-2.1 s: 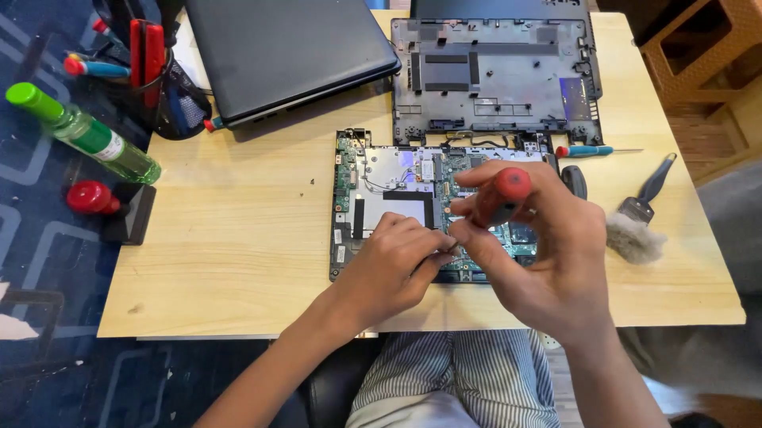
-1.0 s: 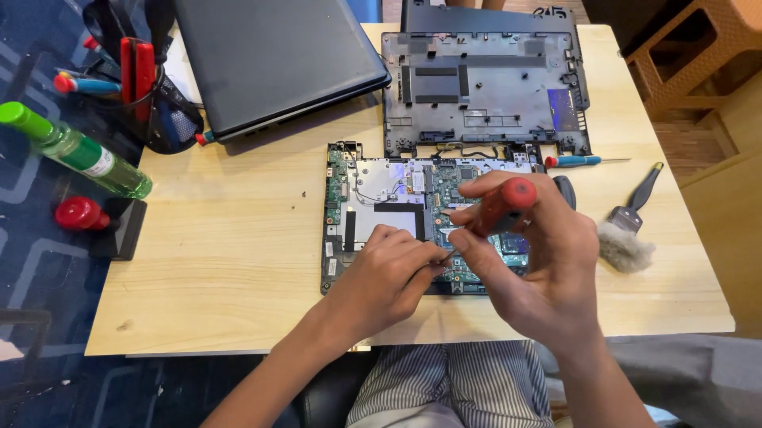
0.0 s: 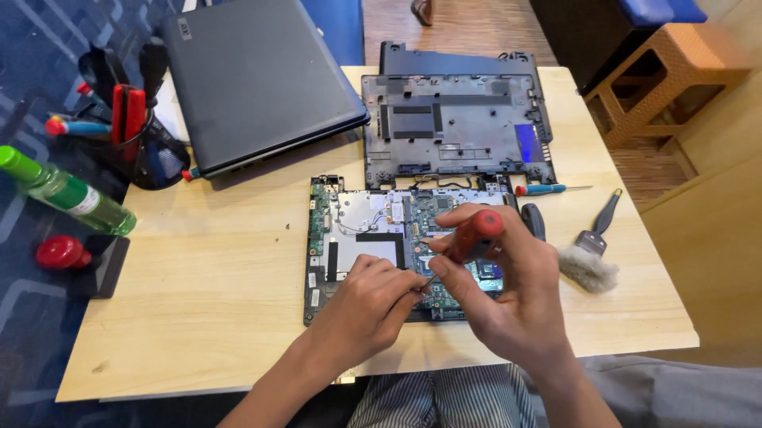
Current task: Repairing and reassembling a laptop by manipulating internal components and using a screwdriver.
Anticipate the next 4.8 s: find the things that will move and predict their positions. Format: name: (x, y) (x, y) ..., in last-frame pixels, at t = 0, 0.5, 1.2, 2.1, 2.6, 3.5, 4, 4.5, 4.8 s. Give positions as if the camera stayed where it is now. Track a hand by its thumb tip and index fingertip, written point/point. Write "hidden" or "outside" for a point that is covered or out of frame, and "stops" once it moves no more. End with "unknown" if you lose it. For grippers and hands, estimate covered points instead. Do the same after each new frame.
red-handled screwdriver: (468, 241) (469, 237) (493, 217) (489, 252) (492, 249) (495, 245) (489, 245) (490, 245) (495, 242)
left hand: (420, 295)/(424, 290) (421, 295)/(425, 296) (401, 289)/(421, 284) (402, 306)/(418, 287) (401, 306)/(416, 290) (402, 305)/(414, 290) (405, 302)/(419, 300) (404, 305)/(421, 301) (391, 303)/(417, 300)
right hand: (434, 258)/(445, 225) (439, 255)/(445, 221) (463, 229)/(478, 183) (461, 267)/(472, 214) (463, 264)/(477, 214) (468, 263)/(477, 213) (462, 264)/(472, 219) (460, 259)/(461, 221) (471, 256)/(463, 219)

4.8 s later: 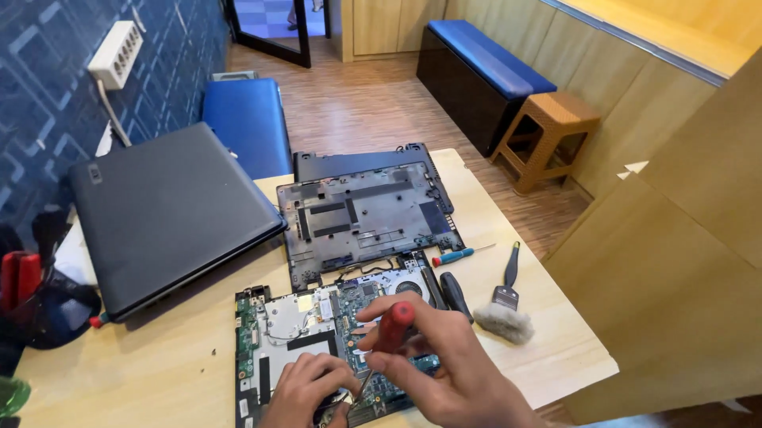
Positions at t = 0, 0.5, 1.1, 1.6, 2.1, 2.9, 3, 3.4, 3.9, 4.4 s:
red-handled screwdriver: (389, 335) (389, 329) (395, 335) (390, 338) (403, 329) (403, 318) (397, 317) (401, 317) (416, 318) (414, 327)
right hand: (370, 355)/(359, 319) (370, 350)/(359, 315) (371, 357)/(368, 320) (369, 360)/(367, 319) (386, 350)/(383, 307) (379, 340)/(386, 299) (373, 344)/(380, 297) (375, 331)/(388, 292) (388, 327)/(403, 289) (390, 340)/(401, 299)

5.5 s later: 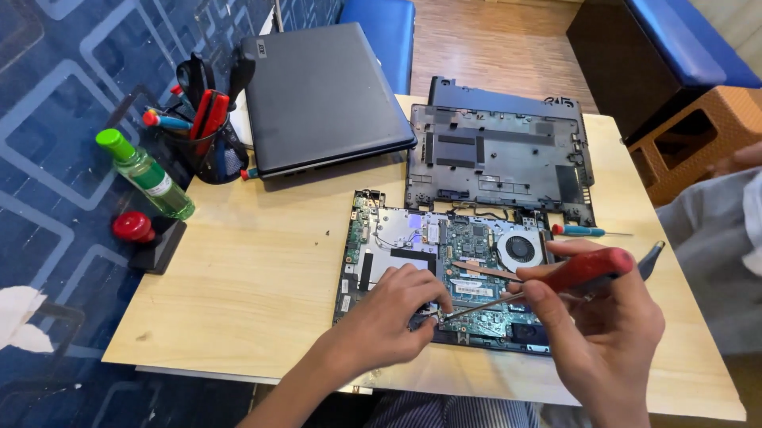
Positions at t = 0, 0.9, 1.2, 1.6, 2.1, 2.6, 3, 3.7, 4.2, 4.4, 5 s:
red-handled screwdriver: (563, 276) (569, 277) (565, 273) (542, 273) (517, 264) (520, 263) (508, 256) (524, 249) (508, 265) (515, 255) (531, 243)
left hand: (434, 322)/(446, 316) (419, 314)/(428, 328) (420, 314)/(429, 326) (424, 315)/(435, 321) (454, 312)/(466, 317) (455, 313)/(469, 312) (457, 313)/(467, 312) (476, 305)/(488, 290) (476, 298)/(460, 313) (476, 310)/(490, 296) (489, 296)/(484, 298)
right hand: (526, 284)/(551, 244) (536, 263)/(570, 241) (531, 265)/(561, 239) (503, 276)/(533, 241) (486, 269)/(503, 237) (487, 268)/(506, 237) (482, 278)/(492, 262) (481, 264)/(494, 196) (477, 300)/(462, 256) (476, 274)/(488, 207) (491, 266)/(497, 229)

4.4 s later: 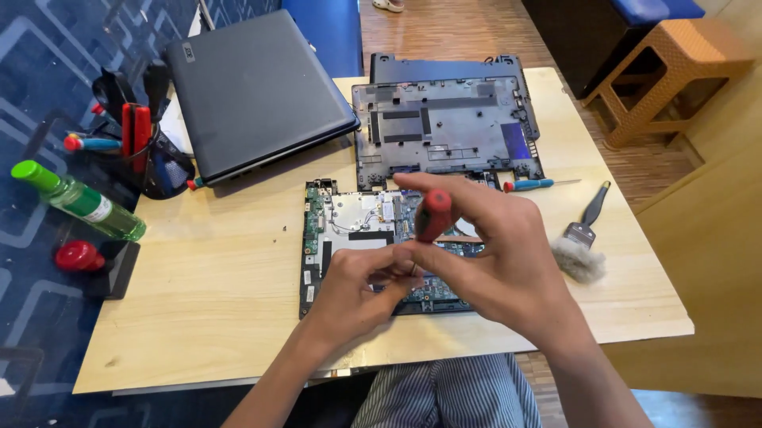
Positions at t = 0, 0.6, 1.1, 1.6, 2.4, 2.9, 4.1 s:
red-handled screwdriver: (430, 224) (447, 209) (423, 219) (426, 232) (432, 217) (443, 225) (514, 157)
left hand: (421, 281)/(431, 265) (429, 266)/(426, 269) (426, 274)/(393, 282) (414, 280)/(421, 275) (425, 284)/(417, 265) (423, 285)/(417, 275) (283, 227)/(284, 218)
right hand: (398, 248)/(398, 182) (413, 238)/(415, 201) (427, 240)/(401, 215) (420, 257)/(404, 204) (411, 247)/(415, 228) (422, 258)/(426, 238) (499, 161)/(496, 151)

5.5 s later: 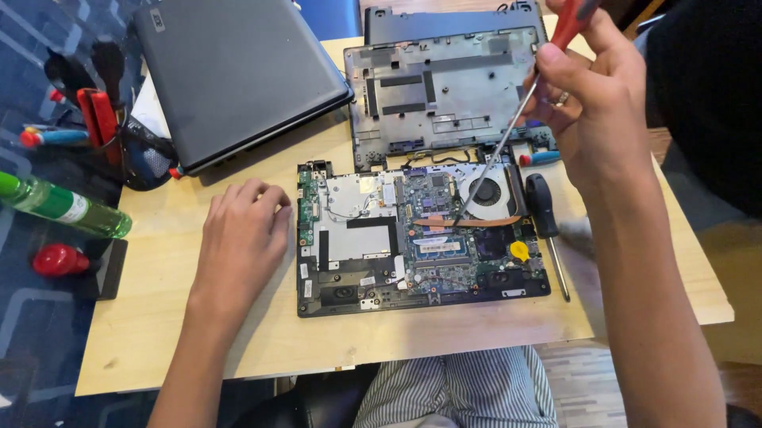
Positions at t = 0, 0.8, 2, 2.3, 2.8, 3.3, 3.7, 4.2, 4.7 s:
red-handled screwdriver: (552, 50) (548, 104) (500, 138) (501, 135) (513, 120) (541, 110) (540, 112) (530, 122) (530, 123)
left hand: (287, 211)/(286, 212) (384, 208)/(383, 189) (233, 245)/(233, 226) (254, 226)/(258, 223) (273, 203)/(276, 218) (371, 146)/(373, 178) (365, 161)/(371, 174) (359, 160)/(368, 187) (359, 163)/(369, 184)
right hand: (542, 60)/(543, 4) (548, 91)/(571, 54) (501, 119)/(500, 133) (496, 121)/(511, 140) (498, 111)/(533, 83) (550, 90)/(577, 96) (542, 100)/(577, 87) (527, 110)/(567, 100) (528, 109)/(565, 100)

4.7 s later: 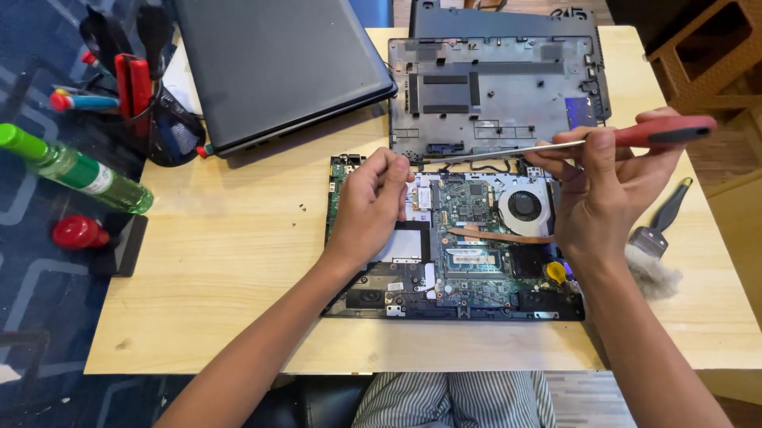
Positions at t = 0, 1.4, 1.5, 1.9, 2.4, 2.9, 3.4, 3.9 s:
red-handled screwdriver: (595, 141) (590, 153) (590, 154) (580, 171) (582, 167) (577, 180) (572, 194) (578, 188)
right hand: (599, 126)/(638, 120) (604, 138)/(638, 129) (603, 141)/(638, 131) (592, 160)/(633, 146) (591, 156)/(636, 141) (582, 174)/(624, 151) (571, 182)/(622, 172) (581, 183)/(625, 164)

